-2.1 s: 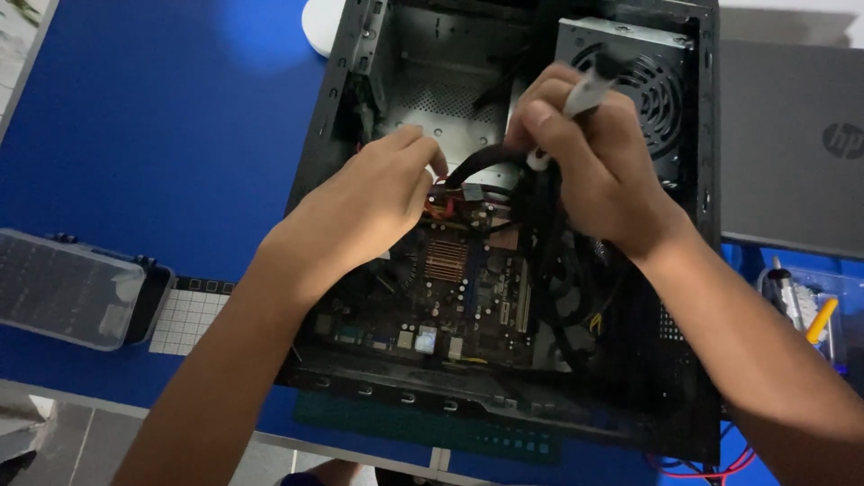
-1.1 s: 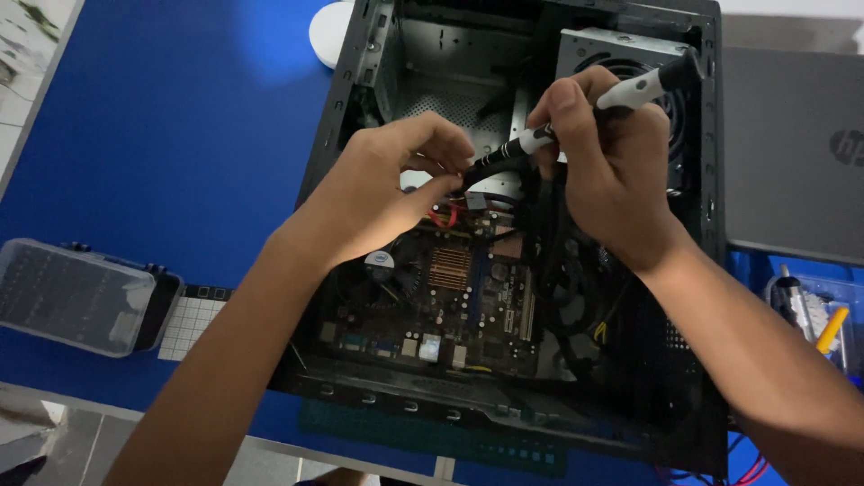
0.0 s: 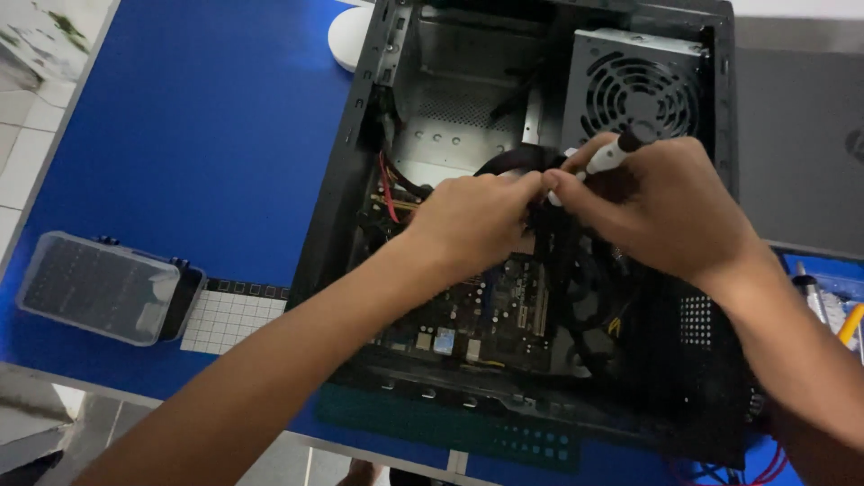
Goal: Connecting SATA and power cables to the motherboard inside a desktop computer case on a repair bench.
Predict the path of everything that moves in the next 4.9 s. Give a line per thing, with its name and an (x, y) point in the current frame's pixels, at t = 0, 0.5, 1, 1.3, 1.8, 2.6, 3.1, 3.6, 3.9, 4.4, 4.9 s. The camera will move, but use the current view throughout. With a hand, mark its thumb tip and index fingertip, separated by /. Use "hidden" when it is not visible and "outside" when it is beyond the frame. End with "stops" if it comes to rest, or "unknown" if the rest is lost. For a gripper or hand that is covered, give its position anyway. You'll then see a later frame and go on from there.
white and black precision screwdriver: (591, 165) (593, 192) (583, 202) (572, 204) (561, 208) (554, 206) (548, 185) (549, 171) (548, 164) (557, 170) (561, 165)
left hand: (531, 233)/(536, 191) (527, 225)/(525, 201) (528, 220)/(512, 209) (493, 221)/(513, 200) (490, 225)/(512, 197) (515, 232)/(517, 203) (568, 208)/(553, 168) (551, 180)/(579, 165) (542, 184)/(545, 159) (559, 194)/(536, 166) (557, 184)/(543, 173)
right hand: (555, 183)/(596, 227) (554, 204)/(552, 208) (547, 210)/(545, 207) (537, 216)/(535, 206) (532, 219)/(528, 211) (523, 218)/(532, 217) (531, 206)/(543, 194) (531, 199)/(529, 190) (539, 198)/(559, 190) (541, 193)/(562, 179) (537, 194)/(546, 170)

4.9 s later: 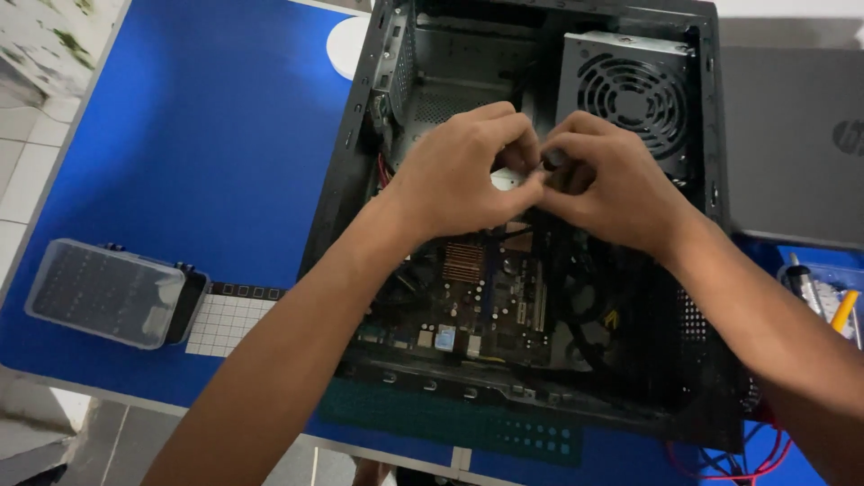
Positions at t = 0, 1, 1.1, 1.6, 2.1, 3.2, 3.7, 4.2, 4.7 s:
white and black precision screwdriver: (549, 162) (542, 171) (540, 178) (543, 184) (543, 176) (547, 179) (547, 185) (550, 173) (542, 177)
left hand: (546, 180)/(532, 170) (529, 191)/(527, 179) (534, 197)/(525, 183) (532, 209)/(524, 191) (534, 200)/(521, 184) (529, 203)/(519, 190) (535, 206)/(529, 192) (538, 196)/(527, 184) (531, 204)/(528, 174)
right hand: (528, 191)/(535, 168) (531, 186)/(536, 165) (533, 197)/(533, 176) (529, 200)/(540, 186) (533, 200)/(540, 168) (536, 201)/(562, 187) (527, 210)/(541, 183) (538, 187)/(562, 193) (534, 193)/(542, 179)

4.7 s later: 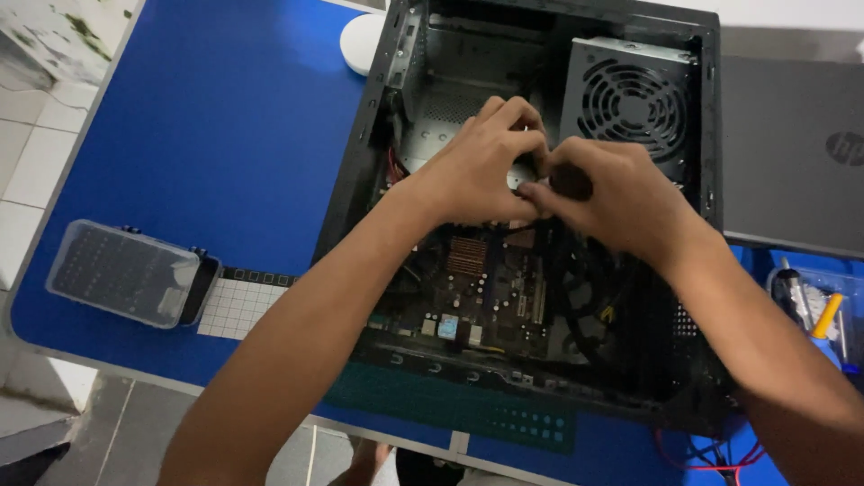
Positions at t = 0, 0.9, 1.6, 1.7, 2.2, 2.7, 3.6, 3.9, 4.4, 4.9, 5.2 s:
white and black precision screwdriver: (547, 175) (549, 173) (551, 172) (547, 169) (552, 172) (546, 177) (548, 175) (549, 175) (548, 172) (551, 169) (578, 158)
left hand: (535, 201)/(533, 172) (547, 214)/(533, 174) (539, 189)/(534, 179) (533, 195)/(524, 183) (542, 189)/(533, 190) (535, 204)/(529, 183) (547, 204)/(534, 188) (548, 201)/(535, 187) (546, 195)/(532, 183) (548, 183)/(525, 183) (564, 174)/(548, 168)
right hand: (538, 191)/(546, 177) (528, 187)/(545, 179) (526, 187)/(573, 185) (526, 190)/(549, 155) (526, 193)/(577, 185) (533, 198)/(538, 174) (535, 195)/(543, 174) (535, 194)/(542, 173) (534, 196)/(538, 170) (538, 190)/(546, 168) (548, 173)/(571, 155)

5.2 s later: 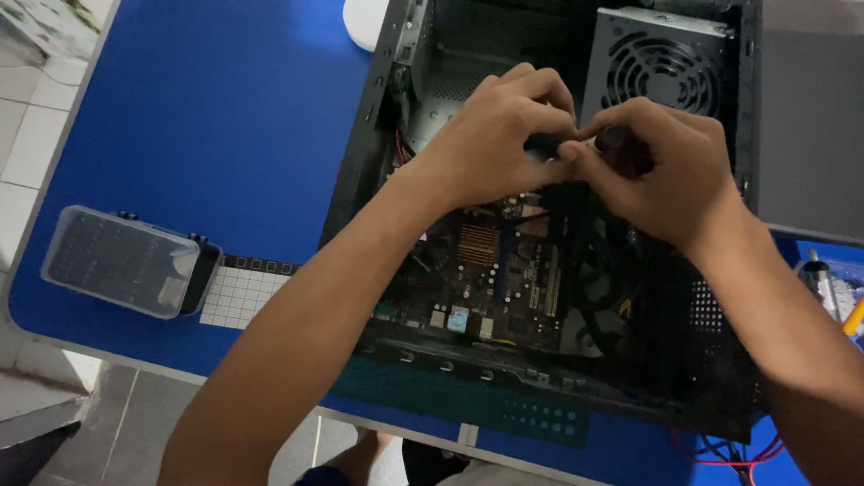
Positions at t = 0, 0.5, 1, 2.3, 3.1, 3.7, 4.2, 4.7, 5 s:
white and black precision screwdriver: (601, 140) (599, 120) (508, 97) (253, 191) (295, 190) (514, 147) (668, 172) (721, 170) (705, 164)
left hand: (585, 158)/(567, 151) (584, 158)/(564, 145) (483, 139)/(469, 132) (300, 344)/(297, 330) (267, 312)/(288, 293) (319, 229)/(323, 216) (477, 223)/(486, 187) (539, 211)/(549, 182) (545, 191)/(566, 177)
right hand: (567, 157)/(593, 136) (568, 138)/(588, 121) (464, 135)/(491, 93) (235, 205)/(228, 183) (284, 210)/(279, 188) (529, 125)/(537, 111) (692, 162)/(695, 135) (727, 167)/(742, 144) (715, 154)/(725, 151)

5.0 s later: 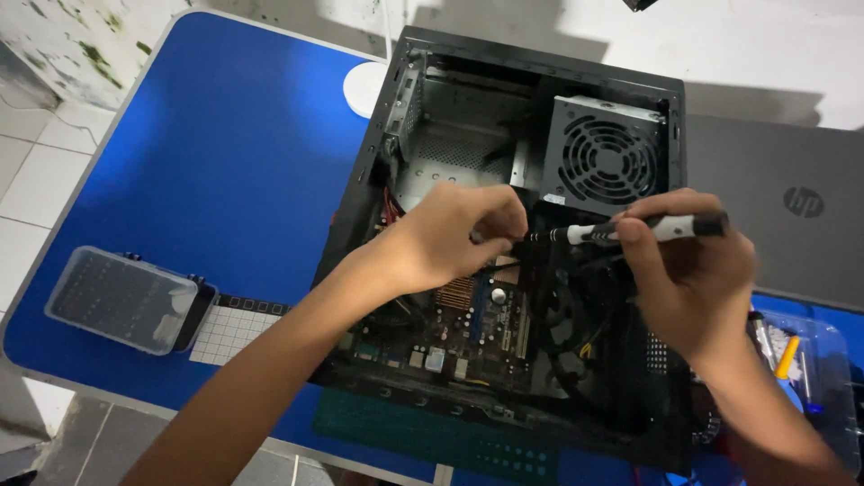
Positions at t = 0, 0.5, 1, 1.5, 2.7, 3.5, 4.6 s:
white and black precision screwdriver: (624, 231) (595, 244) (569, 259) (569, 268) (524, 326) (527, 320) (524, 334)
left hand: (504, 247)/(520, 236) (506, 280)/(524, 269) (492, 282)/(512, 271) (491, 289)/(505, 285) (460, 336)/(473, 342) (468, 333)/(479, 332) (480, 342)/(476, 344)
right hand: (629, 224)/(638, 221) (568, 241)/(583, 238) (551, 253)/(555, 248) (547, 275)/(559, 262) (515, 348)/(504, 325) (517, 342)/(504, 320) (515, 357)/(499, 337)

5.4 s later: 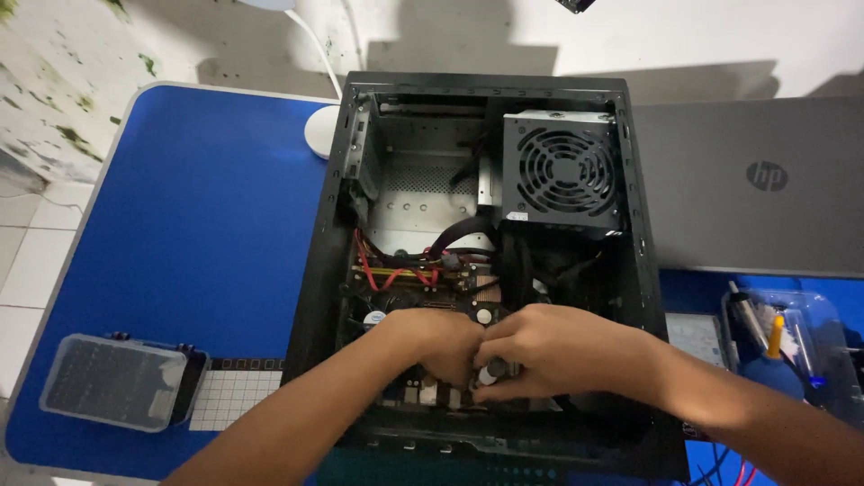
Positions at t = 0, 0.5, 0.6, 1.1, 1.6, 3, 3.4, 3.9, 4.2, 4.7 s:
white and black precision screwdriver: (490, 373) (481, 368) (481, 366) (480, 354) (482, 349) (468, 346) stops
left hand: (466, 388)/(460, 382) (454, 357)/(469, 345) (458, 367)/(470, 342) (477, 379)/(473, 357) (471, 369)/(470, 353) (547, 246)/(548, 232) (536, 260)/(539, 254) (537, 265)/(542, 262) (534, 277)/(540, 263) (531, 281)/(537, 263)
right hand: (481, 402)/(475, 369) (465, 392)/(494, 365) (464, 393)/(490, 369) (464, 377)/(504, 361) (480, 384)/(515, 362) (464, 365)/(454, 355) (457, 367)/(459, 355) (464, 351)/(478, 343) (462, 339)/(458, 338) (467, 346)/(470, 334)

